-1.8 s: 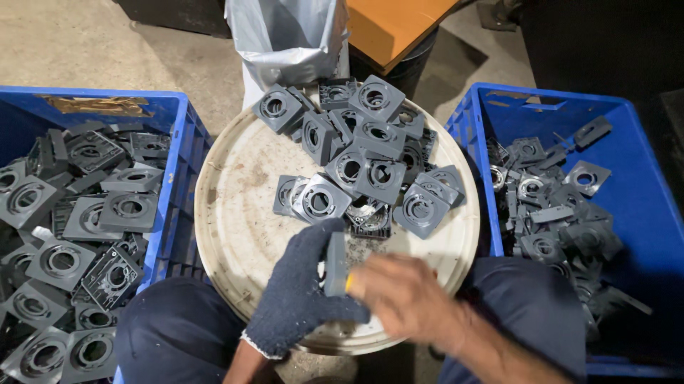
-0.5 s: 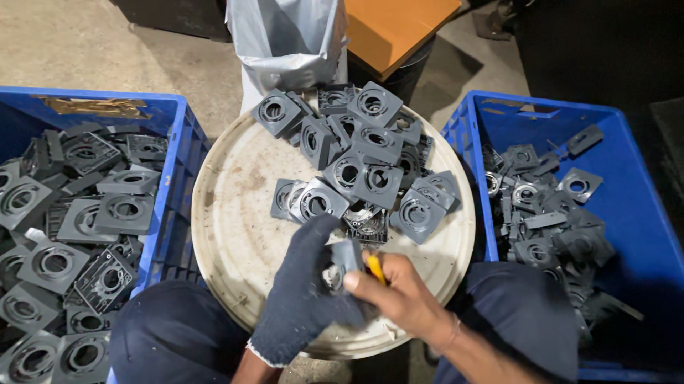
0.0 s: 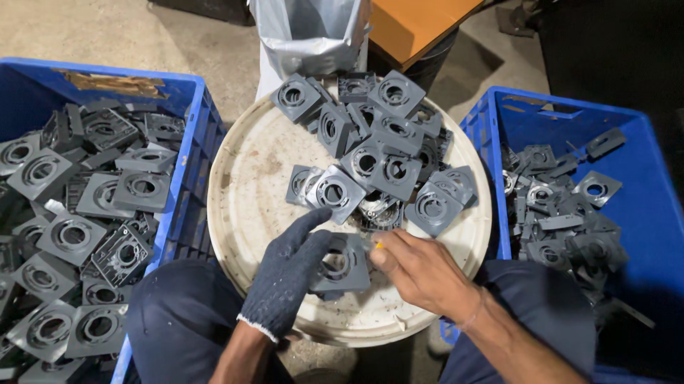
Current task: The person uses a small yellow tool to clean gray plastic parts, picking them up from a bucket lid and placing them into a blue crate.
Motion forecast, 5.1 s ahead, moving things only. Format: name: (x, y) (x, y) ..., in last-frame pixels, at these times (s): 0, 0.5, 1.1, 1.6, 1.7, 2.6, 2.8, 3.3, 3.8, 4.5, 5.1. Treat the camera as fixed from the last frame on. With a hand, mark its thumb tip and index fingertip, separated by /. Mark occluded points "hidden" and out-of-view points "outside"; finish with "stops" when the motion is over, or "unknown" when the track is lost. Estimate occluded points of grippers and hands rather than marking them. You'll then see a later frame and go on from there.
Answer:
small yellow knife: (379, 245) (370, 278) hidden hidden hidden (360, 283) (379, 250) (359, 299) (375, 255) (393, 275) (387, 255)
gray square plastic part: (340, 262) (339, 269) (56, 168) (56, 150) stops
gray square plastic part: (335, 193) (335, 193) (339, 192) (332, 259) (326, 266) (347, 255) (351, 259) (349, 258) (360, 268) (360, 254) (365, 265)
left hand: (325, 235)/(334, 218) (324, 246)/(331, 226) (357, 222)/(317, 167) (283, 210)/(354, 220) (272, 222)/(343, 226) (377, 305)/(352, 212) (379, 321)/(354, 218) (379, 321)/(353, 217) (390, 342)/(368, 230) (370, 278)/(333, 210) (387, 303)/(359, 230)
right hand: (375, 255)/(375, 240) (351, 302)/(387, 278) (391, 222)/(393, 227) (398, 220)/(390, 221) (393, 225)/(386, 223) (375, 290)/(367, 281) (390, 258)/(383, 242) (378, 310)/(369, 291) (383, 256)/(372, 257) (372, 277)/(379, 272) (374, 277)/(384, 247)

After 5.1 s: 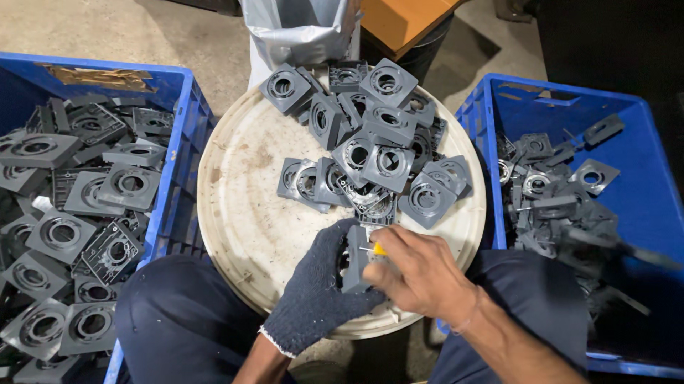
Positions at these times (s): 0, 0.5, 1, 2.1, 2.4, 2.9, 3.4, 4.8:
small yellow knife: (378, 249) (373, 258) (412, 235) (361, 262) (401, 232) (406, 205) (401, 224) (377, 242)
gray square plastic part: (355, 259) (354, 261) (363, 272) (320, 242) (104, 164) (27, 280) stops
gray square plastic part: (331, 182) (331, 182) (331, 182) (331, 182) (331, 182) (331, 168) (359, 238) (361, 248)
left hand: (379, 297)/(351, 224) (371, 292)/(347, 225) (350, 264)/(353, 231) (309, 241)/(323, 227) (144, 214)/(183, 202) (345, 205)/(339, 129) (365, 285)/(326, 191) (375, 278)/(352, 213)
right hand: (365, 271)/(376, 240) (347, 295)/(383, 262) (378, 251)/(387, 257) (340, 272)/(373, 261) (383, 230)/(398, 235) (390, 204)/(400, 213) (368, 235)/(382, 245) (353, 284)/(388, 250)

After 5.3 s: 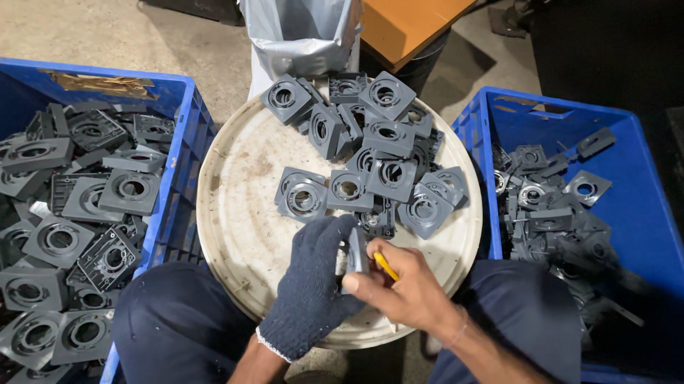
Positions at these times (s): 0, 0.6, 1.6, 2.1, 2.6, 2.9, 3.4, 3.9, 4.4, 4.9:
small yellow knife: (385, 266) (386, 241) (366, 256) (385, 260) (380, 242) (371, 251) (380, 259) (395, 227) (378, 231) (363, 255)
gray square plastic part: (354, 256) (331, 248) (341, 264) (351, 259) (328, 245) (337, 258) (306, 234) (217, 189) (108, 134) (108, 134)
gray square plastic part: (303, 199) (303, 199) (303, 199) (303, 199) (303, 199) (303, 199) (303, 199) (307, 192) (311, 251) (348, 269)
left hand: (362, 290)/(341, 220) (357, 287)/(336, 213) (371, 333)/(349, 226) (370, 322)/(343, 211) (307, 227)/(311, 203) (320, 238)/(326, 215) (292, 226)/(267, 202) (318, 232)/(323, 171) (347, 265)/(332, 227) (358, 290)/(341, 225)
right hand: (351, 283)/(369, 278) (391, 246)/(382, 235) (376, 261)/(369, 255) (367, 277)/(376, 276) (376, 250)/(379, 247) (352, 283)/(377, 247) (360, 274)/(387, 270) (378, 227)/(394, 234) (375, 239)/(374, 221) (338, 313)/(371, 250)

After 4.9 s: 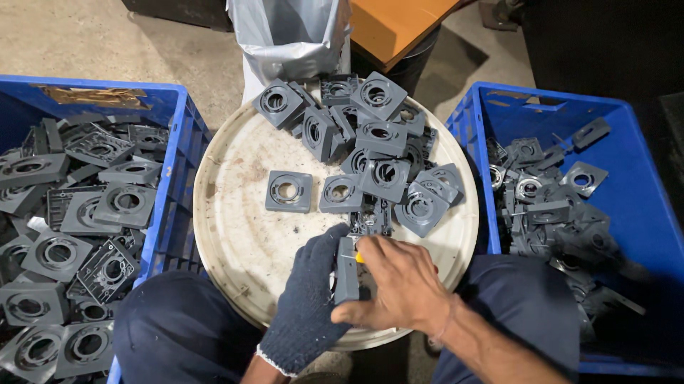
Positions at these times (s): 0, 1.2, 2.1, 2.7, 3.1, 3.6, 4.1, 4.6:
small yellow knife: (360, 257) (344, 309) (356, 302) (369, 276) (378, 258) (361, 282) (364, 290) (381, 239)
gray square plastic part: (345, 271) (331, 273) (330, 281) (362, 272) (337, 266) (345, 270) (345, 270) (366, 291)
left hand: (357, 292)/(337, 227) (366, 345)/(338, 231) (332, 250)/(326, 230) (382, 313)/(350, 233) (368, 302)/(338, 227) (361, 306)/(340, 233) (361, 298)/(338, 224) (351, 264)/(360, 241)
right hand: (337, 316)/(368, 252) (352, 314)/(350, 301) (340, 306)/(350, 287) (371, 256)/(354, 252) (366, 272)/(370, 251) (334, 303)/(370, 277) (337, 306)/(375, 293) (363, 248)/(370, 227)

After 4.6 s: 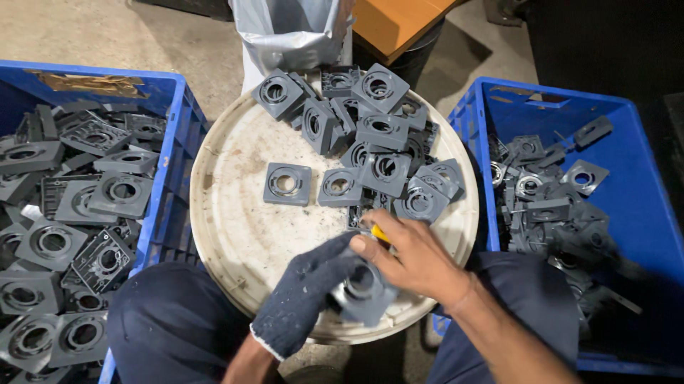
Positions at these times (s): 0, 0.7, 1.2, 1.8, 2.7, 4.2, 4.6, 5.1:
small yellow knife: (379, 234) (357, 251) (380, 226) (371, 235) (357, 250) (380, 246) (365, 239) (356, 267)
gray square plastic part: (363, 286) (329, 247) (78, 189) (118, 192) stops
gray square plastic part: (287, 183) (287, 183) (287, 183) (295, 201) (339, 261) (348, 263) (334, 255) (341, 260)
left hand: (348, 258)/(358, 235) (304, 242)/(307, 222) (260, 202)/(222, 169) (325, 218)/(310, 178) (369, 323)/(343, 217) (368, 298)/(326, 216) (361, 290)/(333, 219) (354, 301)/(336, 226)
right hand: (362, 243)/(369, 222) (335, 281)/(371, 254) (366, 227)/(380, 230) (380, 222)/(367, 212) (369, 260)/(360, 256) (351, 258)/(358, 272) (367, 249)/(363, 236) (333, 292)/(366, 270)

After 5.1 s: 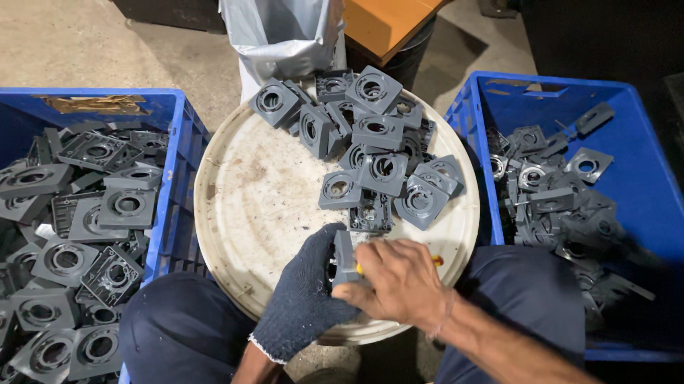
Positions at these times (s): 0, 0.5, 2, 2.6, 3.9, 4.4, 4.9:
small yellow knife: (360, 268) (400, 235) (371, 230) (375, 237) hidden (361, 289) (368, 229)
gray square plastic part: (344, 261) (366, 284) (140, 132) (157, 122) stops
gray square plastic part: (383, 172) (383, 172) (383, 172) (340, 249) (347, 254) (343, 272) (341, 255)
left hand: (360, 302)/(338, 228) (346, 268)/(353, 245) (334, 258)/(300, 211) (371, 286)/(329, 209) (362, 289)/(336, 220) (316, 234)/(358, 235) (374, 302)/(348, 218)
right hand: (338, 293)/(371, 270) (371, 256)/(376, 258) (375, 237)/(379, 231) (368, 245)/(368, 226) (338, 278)/(369, 270) (343, 318)/(352, 270) (375, 236)/(372, 232)

